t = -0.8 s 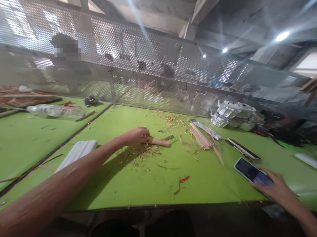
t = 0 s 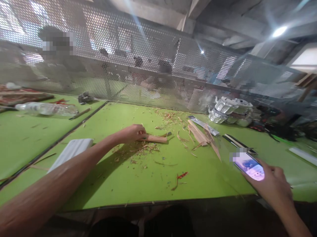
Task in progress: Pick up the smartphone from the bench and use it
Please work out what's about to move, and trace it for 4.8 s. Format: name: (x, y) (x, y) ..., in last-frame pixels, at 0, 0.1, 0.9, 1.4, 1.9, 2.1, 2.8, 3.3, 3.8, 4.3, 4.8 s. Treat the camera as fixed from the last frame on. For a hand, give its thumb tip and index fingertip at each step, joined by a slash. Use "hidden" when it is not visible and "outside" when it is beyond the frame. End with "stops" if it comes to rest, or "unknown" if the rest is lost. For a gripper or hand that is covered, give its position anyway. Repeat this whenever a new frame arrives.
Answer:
smartphone in light blue case: (249, 166) (248, 166) (257, 173) (256, 172) (247, 166) (244, 161) (185, 163) (177, 165) (178, 168) stops
left hand: (147, 135)/(145, 137) (147, 135)/(145, 137) (146, 135)/(144, 137) (146, 135)/(144, 137) (146, 135)/(144, 137) (147, 134)/(145, 135) (183, 155)/(182, 145) (176, 156)/(174, 147) (176, 155)/(174, 149) (175, 155)/(174, 149) (173, 154)/(173, 148)
right hand: (245, 169)/(255, 160) (245, 169)/(254, 160) (263, 178)/(254, 162) (257, 173)/(255, 163) (247, 172)/(253, 161) (237, 166)/(252, 155) (181, 179)/(195, 159) (174, 178)/(185, 157) (180, 166)/(187, 149) (183, 175)/(189, 157) (182, 178)/(189, 157)

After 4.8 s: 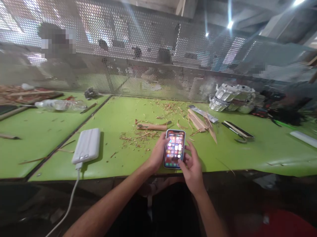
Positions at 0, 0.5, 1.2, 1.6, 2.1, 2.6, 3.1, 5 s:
smartphone in light blue case: (174, 149) (174, 149) (175, 149) (175, 149) (174, 149) (174, 149) (174, 149) (197, 218)
left hand: (171, 138)/(172, 133) (171, 139)/(172, 133) (176, 142)/(173, 134) (173, 139)/(173, 134) (174, 142)/(173, 134) (173, 142)/(173, 134) (171, 140)/(172, 133) (185, 196)/(191, 197)

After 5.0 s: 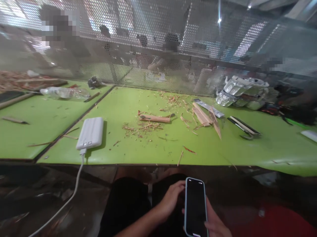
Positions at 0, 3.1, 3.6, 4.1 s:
left hand: (185, 187)/(191, 188) (158, 186)/(157, 187) (158, 185)/(157, 187) unknown
right hand: (207, 221)/(194, 190) (197, 206)/(198, 195) unknown

